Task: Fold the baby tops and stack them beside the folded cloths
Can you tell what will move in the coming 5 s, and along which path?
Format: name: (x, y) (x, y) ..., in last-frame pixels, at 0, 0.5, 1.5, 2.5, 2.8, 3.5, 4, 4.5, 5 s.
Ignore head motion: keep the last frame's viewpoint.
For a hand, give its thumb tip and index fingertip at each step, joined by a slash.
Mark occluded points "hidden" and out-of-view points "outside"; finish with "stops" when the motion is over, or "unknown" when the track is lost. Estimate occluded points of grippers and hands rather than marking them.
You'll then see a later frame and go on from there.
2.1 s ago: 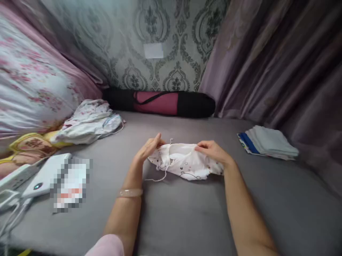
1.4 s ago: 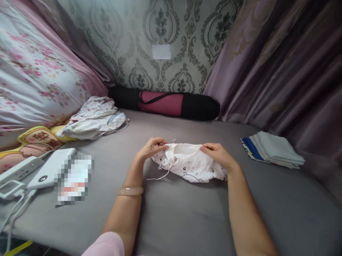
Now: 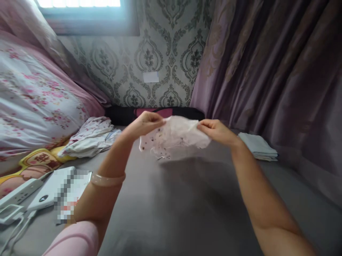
white baby top with hippo print: (177, 138) (180, 144) (186, 147) (179, 173) (180, 184) (177, 170) (178, 169) (178, 166) (180, 166)
left hand: (164, 121)/(163, 122) (167, 132)/(162, 135) (166, 126)/(167, 128) (151, 127)/(149, 130) (164, 148)/(158, 154) (166, 145)/(163, 147) (183, 147)/(187, 147) (191, 153)/(190, 148) (192, 153)/(190, 148)
right hand: (197, 125)/(195, 127) (197, 130)/(197, 134) (202, 130)/(197, 131) (209, 130)/(202, 130) (192, 150)/(191, 152) (187, 146)/(188, 147) (191, 137)/(191, 148) (206, 151)/(209, 158) (221, 153)/(222, 153)

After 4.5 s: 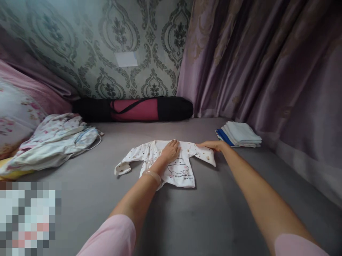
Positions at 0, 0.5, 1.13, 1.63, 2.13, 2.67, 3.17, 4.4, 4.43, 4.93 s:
left hand: (180, 148)/(179, 142) (181, 148)/(179, 142) (185, 152)/(181, 143) (183, 152)/(180, 143) (185, 153)/(181, 143) (186, 152)/(181, 143) (131, 155)/(128, 147) (106, 159)/(108, 155) (105, 158)/(106, 155) (109, 157)/(108, 159)
right hand: (195, 145)/(199, 152) (210, 145)/(212, 145) (217, 148)/(218, 148) (182, 147)/(185, 141) (197, 150)/(200, 145) (213, 151)/(214, 146) unknown

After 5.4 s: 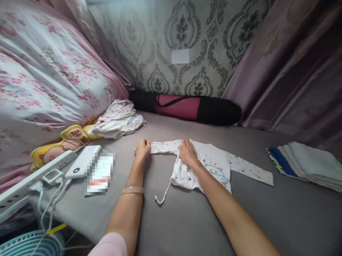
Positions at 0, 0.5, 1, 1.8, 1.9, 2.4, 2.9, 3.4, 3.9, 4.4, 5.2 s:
left hand: (149, 142)/(149, 144) (149, 137)/(147, 137) (148, 140)/(146, 139) (170, 147)/(167, 141) (166, 146)/(163, 140) (159, 145)/(158, 138) (186, 169)/(190, 169) (197, 178)/(190, 176) (192, 171)/(191, 173) (202, 174)/(205, 179) (211, 203)/(208, 208)

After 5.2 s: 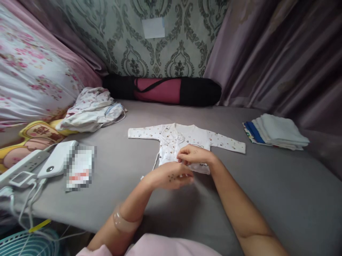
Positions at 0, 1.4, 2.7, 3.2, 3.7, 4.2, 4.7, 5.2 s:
left hand: (189, 175)/(187, 180) (179, 139)/(177, 137) (183, 131)/(181, 137) (178, 134)/(178, 136) (175, 134)/(178, 132) (177, 134)/(180, 134) (169, 133)/(171, 130) (158, 169)/(160, 165)
right hand: (179, 158)/(179, 163) (184, 137)/(183, 139) (181, 138)/(177, 139) (182, 142)/(177, 141) (181, 142)/(179, 141) (180, 144)/(179, 135) (194, 137)/(190, 132) (209, 175)/(208, 170)

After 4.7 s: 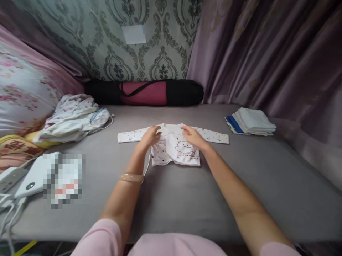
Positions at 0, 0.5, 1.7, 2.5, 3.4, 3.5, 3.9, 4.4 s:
left hand: (159, 133)/(161, 130) (152, 168)/(153, 164) (158, 166)/(153, 169) (154, 164)/(150, 162) (145, 134)/(148, 135) (154, 133)/(160, 131) (148, 142)/(147, 146) (151, 140)/(149, 144)
right hand: (183, 134)/(179, 130) (199, 167)/(198, 162) (192, 165)/(191, 164) (162, 150)/(160, 142) (155, 155)/(158, 143) (156, 155)/(158, 143) (159, 152)/(160, 145) (151, 164)/(151, 164)

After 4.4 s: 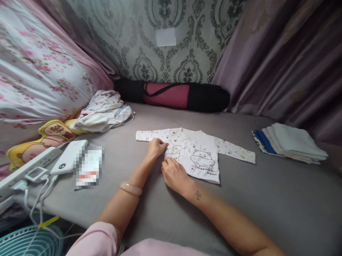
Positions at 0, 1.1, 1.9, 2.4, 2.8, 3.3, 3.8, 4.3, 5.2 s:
left hand: (167, 144)/(164, 147) (165, 146)/(166, 147) (193, 171)/(194, 166) (190, 172)/(191, 175) (183, 167)/(188, 172) (184, 170)/(186, 173) (208, 166)/(209, 167) (215, 168)/(215, 156) (226, 184)/(218, 164)
right hand: (164, 169)/(163, 169) (177, 155)/(173, 153) (210, 149)/(208, 151) (218, 182)/(218, 179) (221, 185)/(216, 179) (225, 187)/(218, 182) (217, 183)/(218, 184) (221, 188)/(220, 188) (203, 143)/(207, 137)

